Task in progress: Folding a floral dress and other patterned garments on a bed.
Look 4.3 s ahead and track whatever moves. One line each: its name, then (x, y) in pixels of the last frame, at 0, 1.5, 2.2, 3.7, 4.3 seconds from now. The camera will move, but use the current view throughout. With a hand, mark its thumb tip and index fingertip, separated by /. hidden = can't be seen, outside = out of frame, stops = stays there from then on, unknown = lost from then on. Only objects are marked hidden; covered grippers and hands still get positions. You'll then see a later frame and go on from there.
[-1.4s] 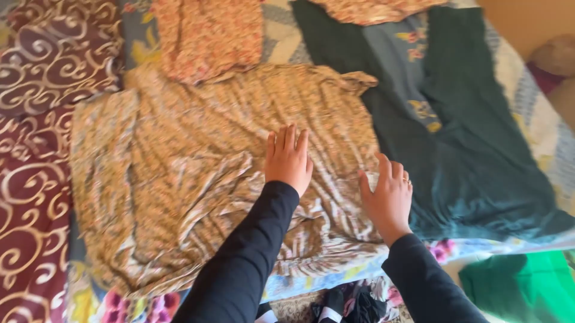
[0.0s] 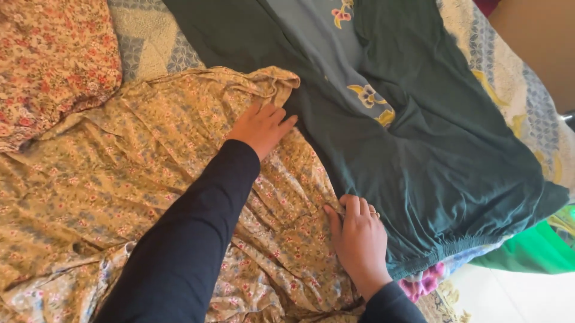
tan floral dress: (171, 193) (65, 269) (84, 254) (70, 286) (69, 291)
left hand: (271, 131)/(292, 114) (131, 132)/(137, 135) (132, 169)/(142, 155) (231, 308)/(219, 286) outside
right hand: (327, 209)/(342, 207) (162, 303)/(180, 288) (143, 312)/(155, 294) (254, 305)/(249, 272) (253, 321)/(256, 308)

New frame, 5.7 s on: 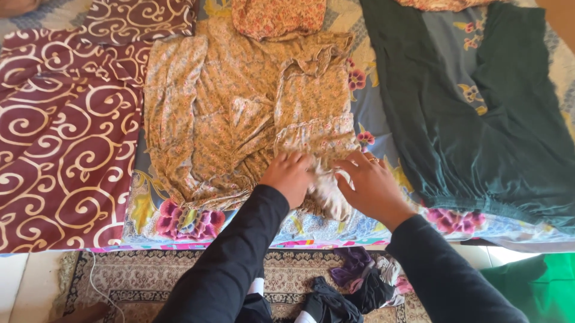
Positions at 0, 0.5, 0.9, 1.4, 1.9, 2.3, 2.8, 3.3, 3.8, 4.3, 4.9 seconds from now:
left hand: (307, 183)/(305, 181) (299, 207)/(295, 199) (314, 193)/(305, 164) (301, 156)/(299, 133) (296, 115)/(302, 97) (306, 101)/(314, 87) (305, 59)/(301, 67) (300, 68)/(296, 55) (303, 66)/(296, 54) (316, 78)/(309, 56) (305, 70)/(294, 43)
right hand: (339, 179)/(335, 167) (321, 203)/(321, 178) (320, 194)/(326, 168) (336, 155)/(341, 127) (340, 101)/(341, 79) (341, 83)/(342, 66) (339, 61)/(343, 56) (323, 54)/(324, 44) (320, 54)/(320, 39) (316, 59)/(322, 47) (313, 49)/(319, 31)

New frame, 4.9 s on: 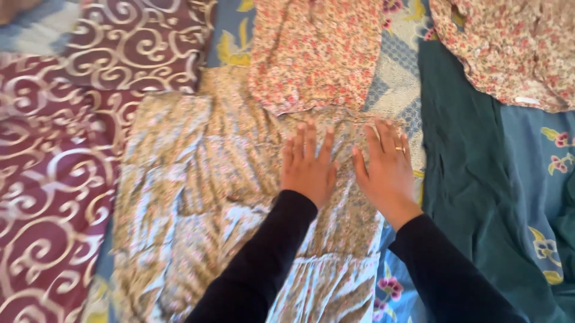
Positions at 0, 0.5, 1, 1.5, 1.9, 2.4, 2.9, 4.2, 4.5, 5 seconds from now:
tan floral dress: (247, 215) (247, 215) (247, 215) (247, 215) (251, 189) (235, 188) (226, 204) (272, 216) (270, 211) (278, 241)
left hand: (337, 165)/(331, 130) (285, 183)/(272, 145) (165, 179)/(145, 150) (154, 162)/(152, 153) (173, 163)/(161, 159) (162, 156)/(161, 157) (172, 150)/(170, 152) (311, 189)/(301, 187) (311, 196)/(302, 194) (291, 204)/(278, 195)
right hand: (353, 152)/(366, 128) (301, 172)/(309, 136) (180, 149)/(174, 118) (184, 132)/(176, 120) (170, 134)/(166, 132) (157, 126)/(154, 124) (178, 115)/(172, 109) (323, 152)/(315, 134) (325, 161)/(313, 143) (316, 157)/(298, 139)

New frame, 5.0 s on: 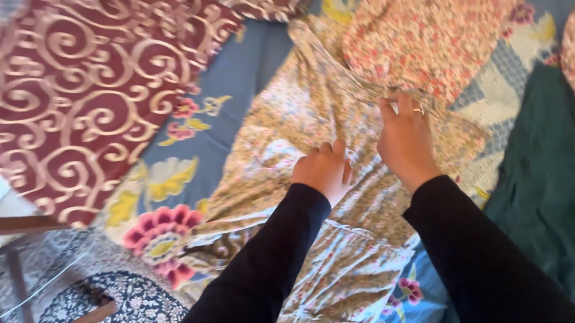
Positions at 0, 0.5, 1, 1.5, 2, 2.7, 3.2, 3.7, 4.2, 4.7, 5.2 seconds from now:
tan floral dress: (323, 184) (323, 184) (331, 188) (338, 187) (346, 192) (338, 191) (351, 202) (351, 183) (362, 166) (361, 181) (358, 177)
left hand: (347, 165)/(337, 153) (246, 172)/(232, 159) (237, 234)/(225, 213) (246, 245)/(234, 223) (305, 274)/(298, 248) (292, 284)/(288, 280) (332, 216)/(307, 196) (319, 131)/(304, 116) (316, 89)/(323, 85) (330, 91)/(337, 93) (329, 85)/(339, 81)
right hand: (392, 128)/(382, 104) (321, 146)/(303, 122) (303, 214)/(286, 191) (327, 192)/(316, 183) (393, 187)/(385, 183) (374, 226)/(366, 221) (427, 172)/(421, 158) (402, 114)/(400, 93) (360, 101)/(363, 94) (338, 117)/(343, 110) (348, 110)/(359, 98)

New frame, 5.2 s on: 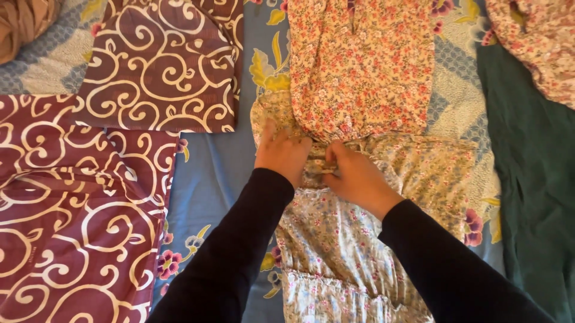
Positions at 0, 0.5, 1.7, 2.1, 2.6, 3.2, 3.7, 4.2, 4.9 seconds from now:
tan floral dress: (364, 233) (365, 235) (361, 231) (357, 230) (357, 230) (357, 230) (363, 243) (374, 254) (383, 260)
left hand: (294, 161)/(301, 152) (333, 152)/(334, 131) (347, 164)/(351, 134) (357, 173)/(344, 138) (358, 174)/(345, 135) (292, 162)/(288, 134) (284, 166)/(295, 153) (283, 167)/(287, 169) (286, 151)/(285, 156)
right hand: (325, 180)/(330, 163) (379, 155)/(376, 140) (396, 146)/(390, 121) (370, 156)/(376, 128) (370, 152)/(376, 125) (360, 177)/(366, 155) (358, 235)/(373, 220) (308, 266)/(324, 256) (296, 246)/(306, 229)

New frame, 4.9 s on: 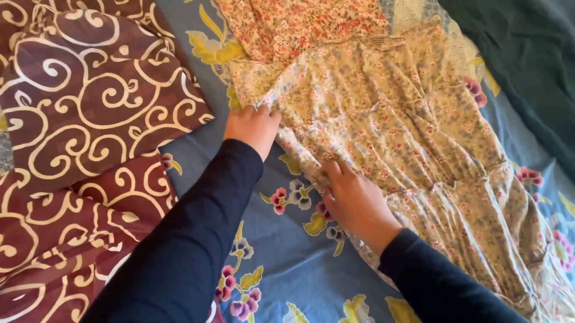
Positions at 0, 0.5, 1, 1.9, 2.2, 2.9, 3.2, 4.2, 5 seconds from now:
tan floral dress: (409, 166) (419, 173) (410, 169) (403, 165) (398, 168) (398, 168) (398, 168) (398, 168) (377, 150)
left hand: (268, 117)/(269, 122) (325, 76)/(328, 77) (378, 78)/(385, 77) (369, 89)/(377, 72) (385, 104)/(369, 76) (381, 122)/(370, 92) (383, 122)/(374, 93) (431, 270)/(423, 226) (419, 295)/(422, 248)
right hand: (328, 195)/(329, 174) (381, 182)/(371, 147) (420, 170)/(408, 137) (405, 156)/(400, 122) (380, 164)/(390, 122) (382, 167)/(392, 124) (389, 169)/(396, 127) (501, 275)/(497, 229) (490, 281)/(466, 254)

